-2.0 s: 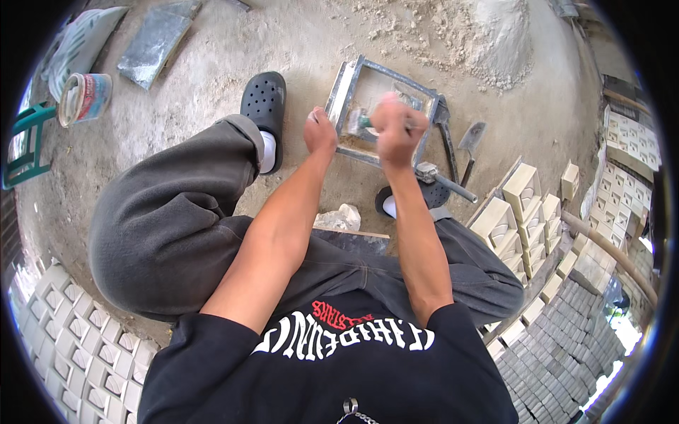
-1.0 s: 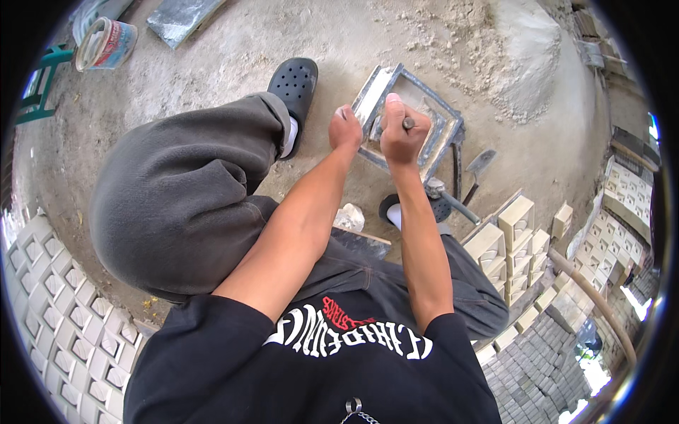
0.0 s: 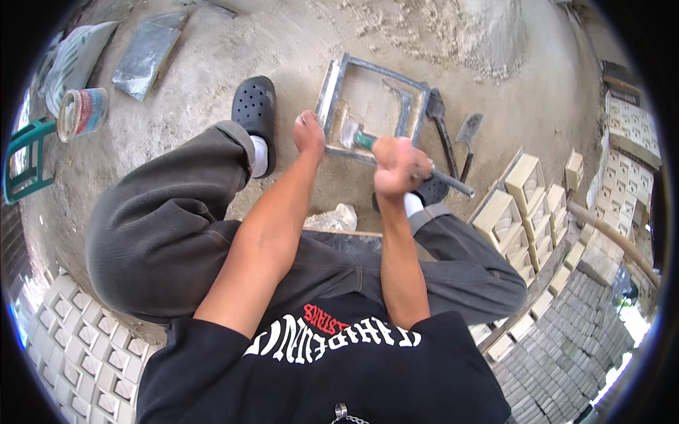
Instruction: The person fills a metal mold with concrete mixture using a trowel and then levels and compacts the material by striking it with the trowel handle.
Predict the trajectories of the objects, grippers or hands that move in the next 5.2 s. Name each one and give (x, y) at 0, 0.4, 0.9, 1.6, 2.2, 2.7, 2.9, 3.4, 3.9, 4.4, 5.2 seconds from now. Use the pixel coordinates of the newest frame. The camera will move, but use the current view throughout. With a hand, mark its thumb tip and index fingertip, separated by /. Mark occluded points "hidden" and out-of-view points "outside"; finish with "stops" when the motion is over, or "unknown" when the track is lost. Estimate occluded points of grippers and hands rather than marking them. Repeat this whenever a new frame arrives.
metal tamper with green-wrapped handle: (369, 142) (355, 138) (356, 137) (365, 138) (370, 109) (370, 108) (377, 109) (401, 105) (413, 121) (405, 116) (393, 109)
left hand: (304, 111)/(314, 117) (302, 111)/(309, 113) (301, 110)/(311, 113) (304, 112)/(314, 116) (303, 111)/(312, 118) (303, 108)/(311, 117) (303, 105)/(309, 112) (348, 143)/(338, 107) (352, 157)/(351, 115) (359, 158)/(348, 113) (351, 163)/(318, 106)
right hand: (397, 139)/(388, 166) (376, 128)/(370, 153) (375, 127)/(370, 152) (390, 131)/(381, 158) (398, 80)/(389, 116) (395, 77)/(384, 110) (399, 80)/(386, 112) (425, 77)/(415, 108) (445, 98)/(432, 129) unknown

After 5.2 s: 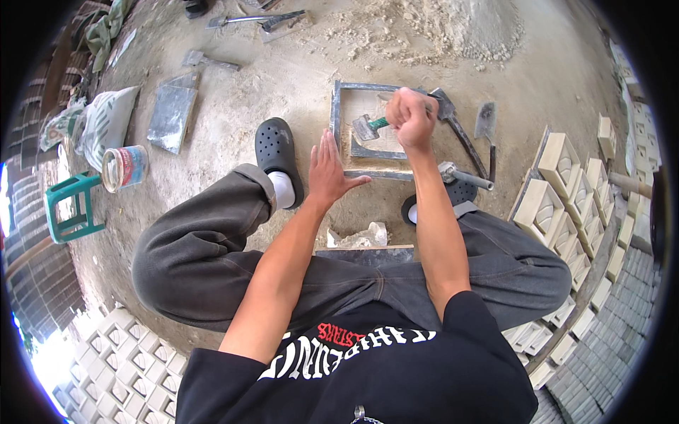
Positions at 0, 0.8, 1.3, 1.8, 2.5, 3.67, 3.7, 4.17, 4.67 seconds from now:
metal tamper with green-wrapped handle: (382, 122) (392, 123) (387, 124) (379, 110) (352, 113) (363, 117) (366, 114) (360, 124) (360, 137)
right hand: (400, 90)/(408, 119) (418, 88)/(424, 116) (404, 87)/(414, 115) (402, 69)/(406, 99) (361, 73)/(355, 105) (385, 82)/(383, 110) (389, 83)/(387, 111) (382, 88)/(380, 117) (384, 109)/(386, 138)

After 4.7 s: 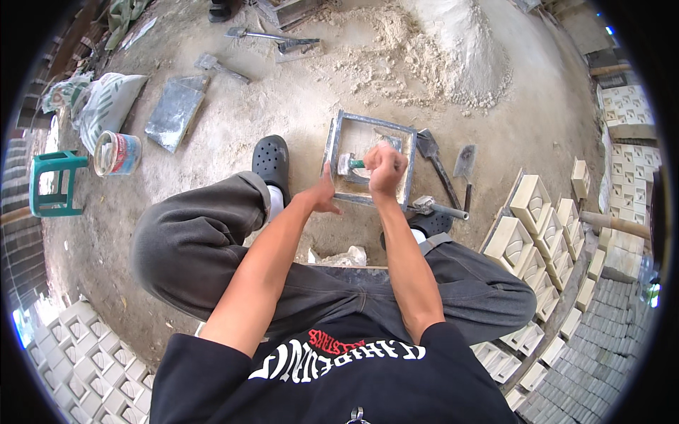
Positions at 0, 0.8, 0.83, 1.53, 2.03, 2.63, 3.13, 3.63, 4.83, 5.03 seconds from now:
metal tamper with green-wrapped handle: (360, 163) (337, 159) (335, 161) (347, 165) (349, 186) (350, 190) (347, 178) (347, 179) (362, 187) (353, 188)
left hand: (344, 214)/(328, 162) (340, 211)/(327, 163) (344, 210)/(329, 162) (357, 205)/(333, 163) (349, 205)/(334, 165) (349, 204)/(333, 164) stops
right hand: (384, 141)/(383, 167) (346, 121)/(348, 153) (351, 123)/(350, 153) (361, 140)/(363, 164) (358, 167)/(360, 187) (367, 169)/(370, 192) (378, 158)/(373, 181) (372, 163)/(366, 186) (375, 161)/(378, 188) (370, 166)/(372, 191)

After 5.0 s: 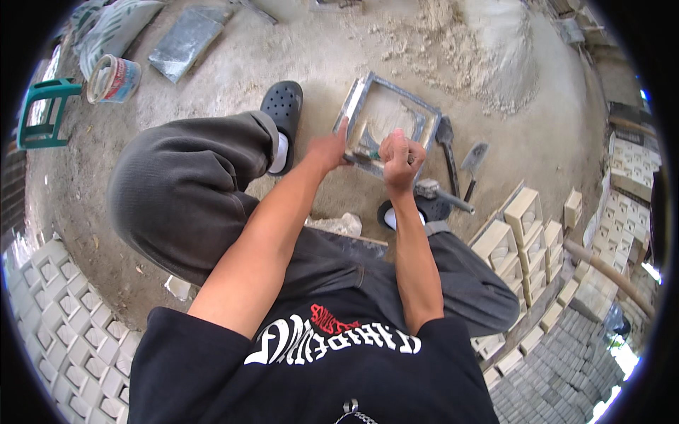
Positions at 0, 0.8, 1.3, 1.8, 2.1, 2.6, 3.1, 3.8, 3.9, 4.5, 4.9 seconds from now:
metal tamper with green-wrapped handle: (376, 155) (398, 156) (399, 162) (413, 163) (414, 164) (411, 169) (415, 168) (401, 163) (403, 163) (398, 164) (398, 160)
right hand: (400, 137)/(394, 163) (425, 137)/(414, 165) (427, 141)/(420, 170) (433, 143)/(424, 170) (437, 144)/(428, 172) (437, 147)/(430, 174) (439, 151)/(431, 176) (429, 148)/(420, 172) (424, 146)/(417, 169) (426, 148)/(419, 173) (423, 140)/(417, 167)

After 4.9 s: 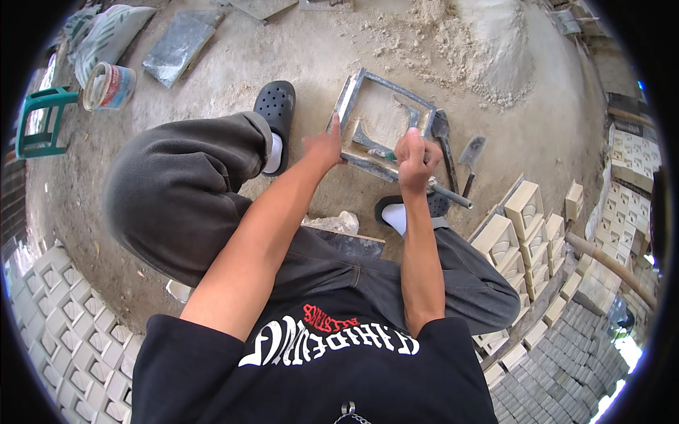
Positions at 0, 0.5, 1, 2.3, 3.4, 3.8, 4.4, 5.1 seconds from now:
metal tamper with green-wrapped handle: (392, 156) (370, 154) (371, 156) (367, 156) (359, 148) (366, 149) (368, 156) (361, 154)
right hand: (416, 135)/(411, 162) (387, 146)/(384, 166) (387, 146)/(381, 167) (385, 138)/(382, 162) (381, 128)/(378, 154) (387, 133)/(383, 159) (387, 138)/(382, 162) (380, 132)/(376, 159)

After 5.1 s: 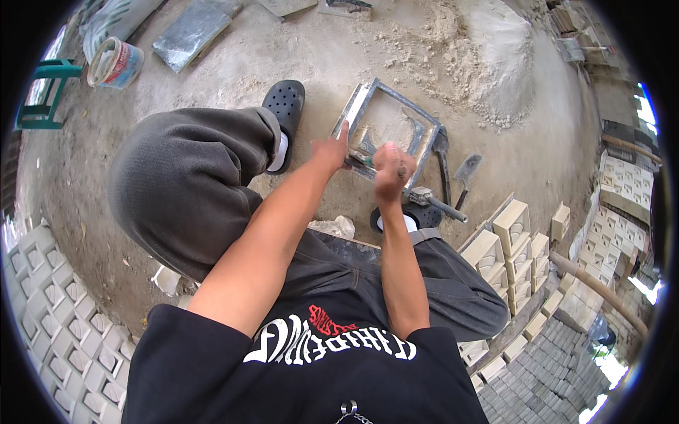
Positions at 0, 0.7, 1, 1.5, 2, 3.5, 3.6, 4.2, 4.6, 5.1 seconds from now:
metal tamper with green-wrapped handle: (370, 162) (378, 150) (372, 149) (376, 136) (388, 138) (377, 149) (372, 154) (399, 170) (399, 174) (417, 184)
right hand: (390, 143)/(384, 169) (414, 137)/(397, 163) (403, 133)/(387, 160) (408, 114)/(391, 138) (424, 118)/(404, 143) (398, 139)/(385, 161) (396, 144)/(384, 166) (421, 157)/(411, 179) (418, 158)/(411, 183) (440, 167)/(429, 190)

